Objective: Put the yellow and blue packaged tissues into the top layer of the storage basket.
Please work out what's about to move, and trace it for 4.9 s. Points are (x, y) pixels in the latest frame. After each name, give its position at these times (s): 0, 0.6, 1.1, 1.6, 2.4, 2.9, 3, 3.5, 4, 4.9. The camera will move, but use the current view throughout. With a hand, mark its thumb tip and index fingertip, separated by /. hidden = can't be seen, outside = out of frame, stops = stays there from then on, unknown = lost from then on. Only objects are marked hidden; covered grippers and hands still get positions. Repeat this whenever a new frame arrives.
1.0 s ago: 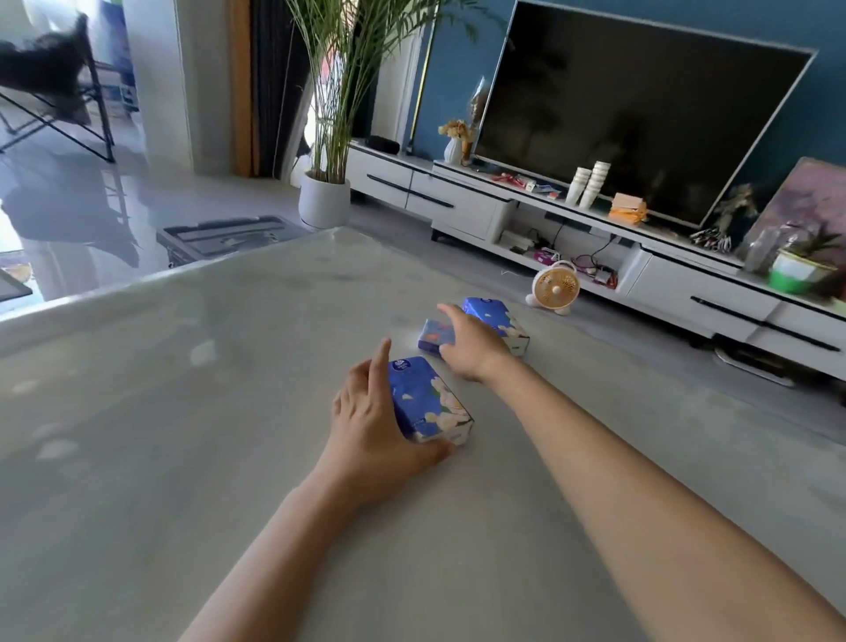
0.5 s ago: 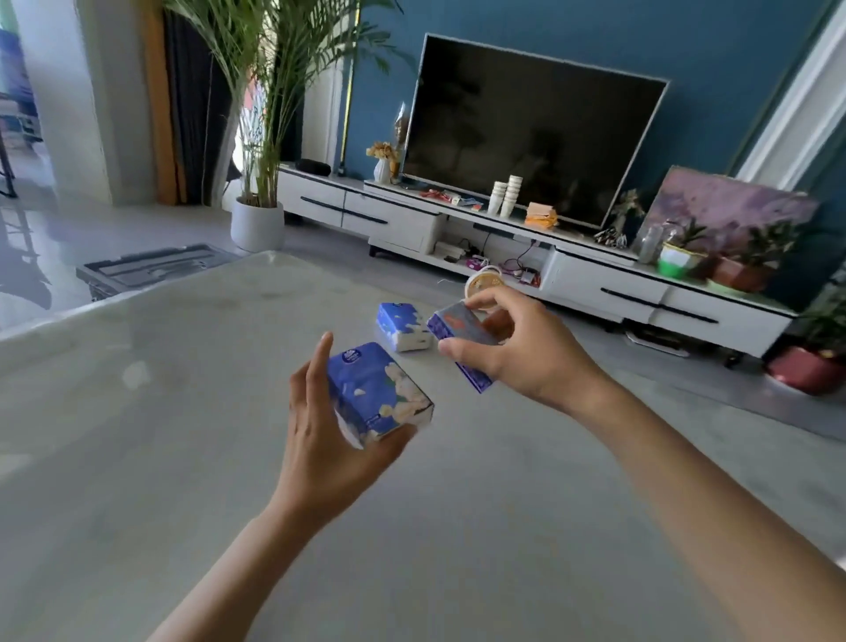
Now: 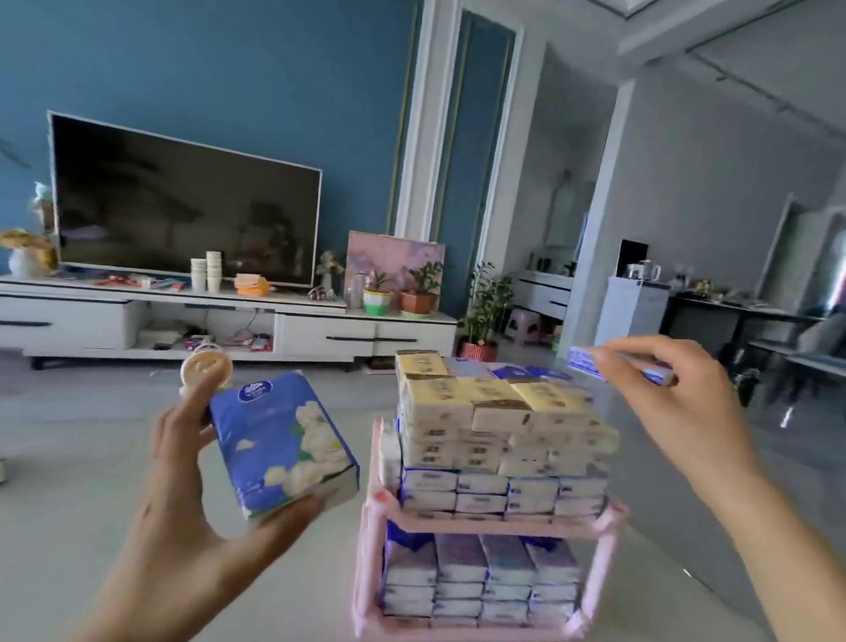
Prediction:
blue floral tissue pack: (282, 443) (399, 450) (408, 453) (436, 410) (463, 335) (461, 353) stops
small blue and pink tissue pack: (619, 367) (586, 395) (603, 407) stops
left hand: (330, 527)/(251, 361) (451, 545)/(370, 376) (460, 537)/(376, 376) (516, 489)/(409, 334) (405, 310)/(392, 322) (396, 332)/(409, 355) (379, 329)/(384, 351) outside outside outside
right hand: (583, 352)/(590, 351) (594, 375)/(592, 390) (622, 412)/(612, 390) (638, 374)/(637, 352) (478, 352)/(456, 310) (474, 358)/(452, 321) (463, 326)/(447, 300) (48, 466)/(78, 426) outside outside

